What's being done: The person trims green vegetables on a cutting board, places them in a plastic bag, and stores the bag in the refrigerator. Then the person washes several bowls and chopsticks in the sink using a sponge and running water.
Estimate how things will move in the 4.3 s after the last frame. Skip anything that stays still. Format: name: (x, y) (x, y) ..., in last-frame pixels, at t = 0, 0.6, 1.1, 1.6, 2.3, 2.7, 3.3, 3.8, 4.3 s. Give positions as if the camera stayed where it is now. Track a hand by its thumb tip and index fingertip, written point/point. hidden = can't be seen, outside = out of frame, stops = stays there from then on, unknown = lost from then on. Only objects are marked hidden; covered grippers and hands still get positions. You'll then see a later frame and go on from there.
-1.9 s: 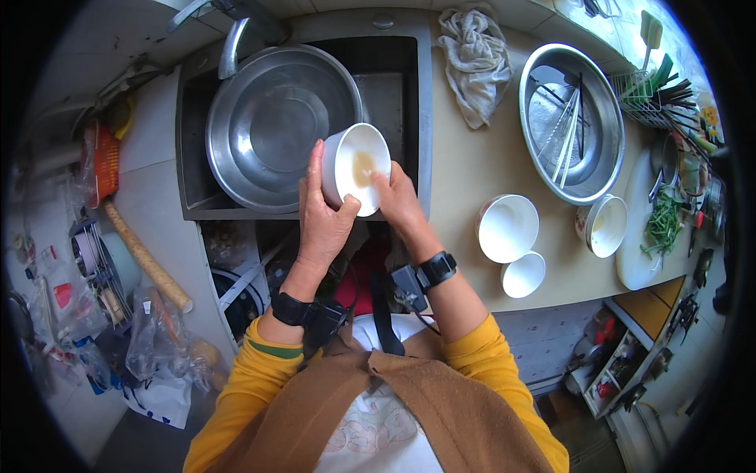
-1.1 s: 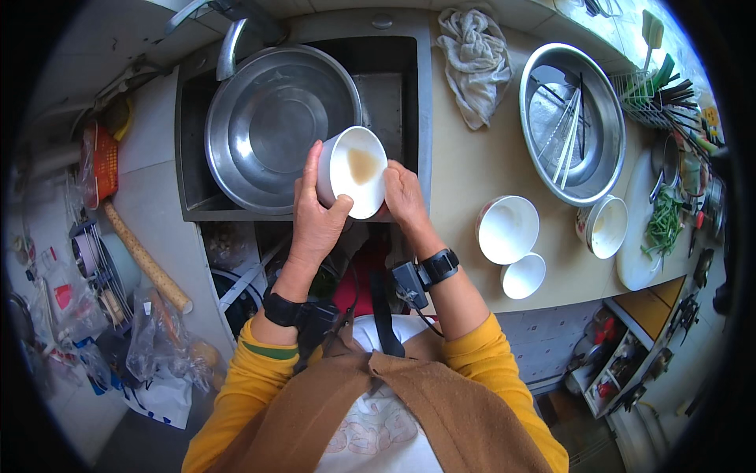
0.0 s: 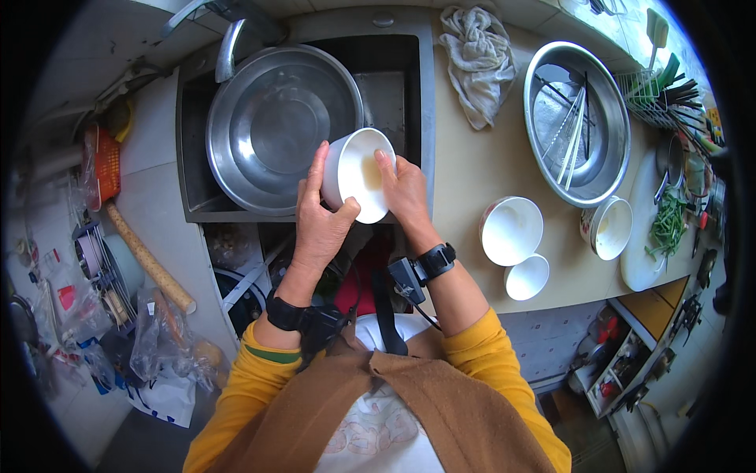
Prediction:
right hand: (380, 158)/(382, 168) (387, 155)/(375, 167) (376, 167)/(374, 170) (373, 162)/(369, 174) (382, 155)/(372, 167) (373, 170)/(366, 182) (380, 162)/(370, 168) (378, 165)/(368, 182) (382, 162)/(375, 171)

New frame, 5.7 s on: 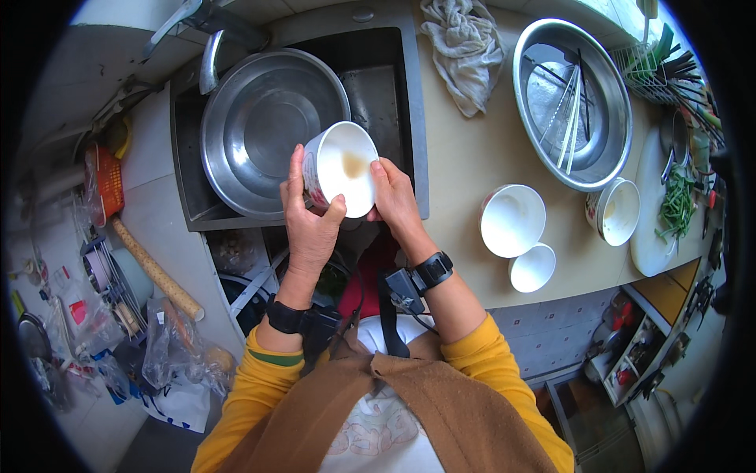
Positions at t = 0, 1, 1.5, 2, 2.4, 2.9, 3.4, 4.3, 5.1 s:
white bowl with red flower print: (343, 169) (346, 174) (341, 174) (354, 178) (371, 162) (375, 147) (409, 161) (456, 145) (526, 132)
steel basin with chopsticks: (572, 104) (572, 104) (572, 104) (572, 104) (572, 104) (572, 104) (572, 104) (564, 99) (557, 107)
left hand: (341, 198)/(300, 148) (332, 187)/(300, 152) (315, 178)/(309, 161) (312, 166)/(334, 171) (304, 164)/(355, 168) (304, 171)/(341, 170) (368, 188)/(374, 161) (424, 169)/(415, 135) (509, 147)/(479, 108)
right hand: (377, 162)/(361, 174) (367, 166)/(366, 167) (369, 170)/(368, 172) (380, 161)/(371, 159) (381, 157)/(405, 121) (364, 176)/(381, 118) (453, 150)/(437, 135) (548, 176)/(543, 155) (547, 191)/(544, 164)

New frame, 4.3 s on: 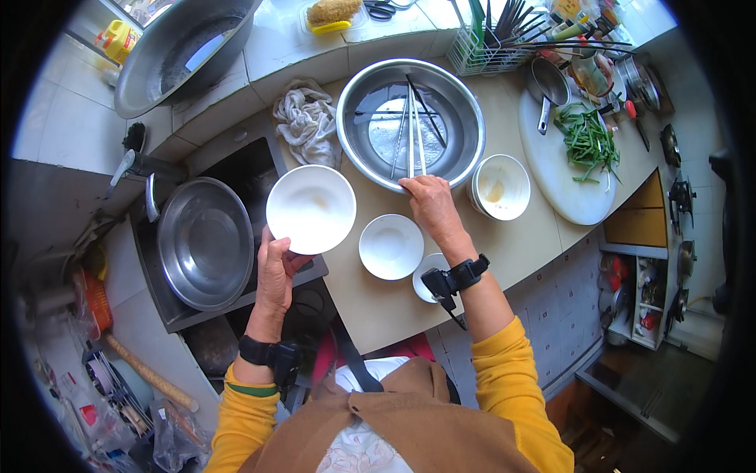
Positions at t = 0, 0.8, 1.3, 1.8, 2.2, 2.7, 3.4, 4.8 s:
white bowl with red flower print: (311, 209) (360, 174) (380, 158) (381, 153) (377, 147) (380, 144) (373, 137) (375, 133)
yellow-brown loofah sponge: (333, 12) (333, 12) (333, 12) (328, 15) (408, 45) (388, 151) (376, 156) hidden
steel basin with chopsticks: (410, 125) (404, 136) stops
left hand: (284, 235)/(286, 214) (342, 192)/(322, 174) (379, 168)/(352, 139) (385, 170)/(357, 135) (383, 161)/(355, 127) (380, 158)/(360, 119) (370, 140)/(354, 114) (361, 133)/(349, 110)
right hand: (416, 196)/(403, 181) (414, 208)/(404, 188) (415, 78)/(423, 67) (354, 16)/(346, 2) (417, 50)/(425, 50) (393, 169)/(388, 160) (379, 174)/(373, 163) (360, 168)/(356, 155)

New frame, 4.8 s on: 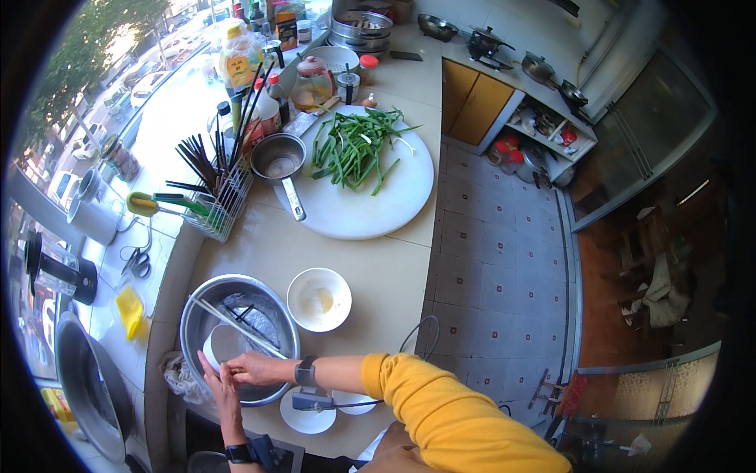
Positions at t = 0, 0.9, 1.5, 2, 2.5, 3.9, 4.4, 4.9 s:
white bowl with red flower print: (226, 349) (230, 355) (239, 357) (245, 361) (220, 373) (223, 371) (207, 443) outside
yellow-brown loofah sponge: hidden (241, 372) (242, 356) (243, 350) hidden (233, 333) (261, 352) (261, 352)
left hand: (217, 363)/(200, 351) (219, 363)/(207, 350) (215, 356)/(214, 347) (260, 388)/(258, 382) (214, 388)/(228, 384) (197, 386)/(202, 374) (206, 462)/(205, 450) outside
right hand: (241, 382)/(232, 378) (254, 374)/(240, 375) (246, 353)/(236, 352) (248, 343)/(239, 342) (256, 357)/(250, 353) (247, 339)/(229, 332) (273, 336)/(248, 318) (268, 352)/(249, 341)

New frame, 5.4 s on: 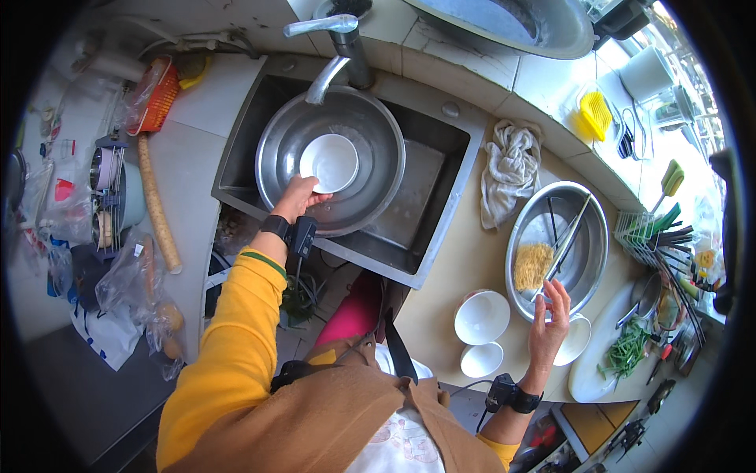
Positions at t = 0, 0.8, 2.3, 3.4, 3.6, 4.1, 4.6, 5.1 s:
white bowl with red flower print: (330, 163) (327, 161) (318, 145) (309, 158) (313, 162) (265, 142) (259, 127) (498, 369)
left hand: (317, 175)/(315, 172) (308, 172)/(322, 188) (316, 162)/(321, 158) (295, 171)/(284, 138) (293, 169)/(288, 143) (276, 155)/(277, 141) (273, 130)/(282, 119) (470, 369)/(479, 352)
right hand: (541, 298)/(548, 282) (534, 301)/(538, 288) (537, 310)/(535, 313) (360, 197)/(361, 189) (364, 196)/(364, 173) (369, 229)/(379, 194) (447, 324)/(473, 301) (505, 409)/(531, 383)

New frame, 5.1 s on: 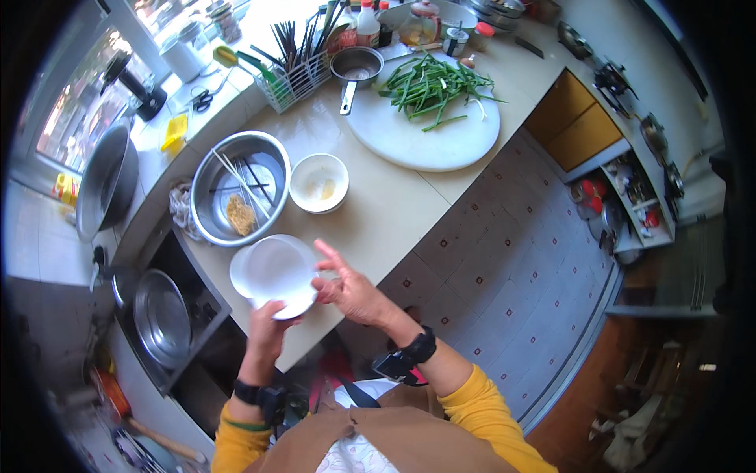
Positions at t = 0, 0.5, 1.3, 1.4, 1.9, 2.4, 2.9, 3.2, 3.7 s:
white bowl with red flower print: (282, 277) (420, 142) (414, 122) stops
white bowl with yellowish residue: (319, 182) (319, 182) (320, 182) (321, 177) (321, 139) (212, 223) (212, 205) (222, 203) (227, 202)
yellow-brown loofah sponge: (241, 214) (241, 214) (241, 214) (241, 214) (241, 214) (249, 208) (255, 204) (254, 206) (245, 213)
left hand: (279, 302)/(283, 286) (323, 243)/(309, 241) (265, 302)/(259, 305) (267, 302)/(263, 303) (251, 302)/(249, 300) (206, 238)/(202, 233) (219, 212)/(193, 207) (230, 212)/(205, 201) (230, 209)/(214, 197)
right hand: (313, 284)/(322, 241) (435, 155)/(433, 148) (350, 179)/(347, 167) (354, 175)/(347, 165) (356, 139)/(351, 131) (244, 208)/(240, 208) (266, 211)/(257, 205) (261, 204)/(257, 200) (255, 216)/(250, 215)

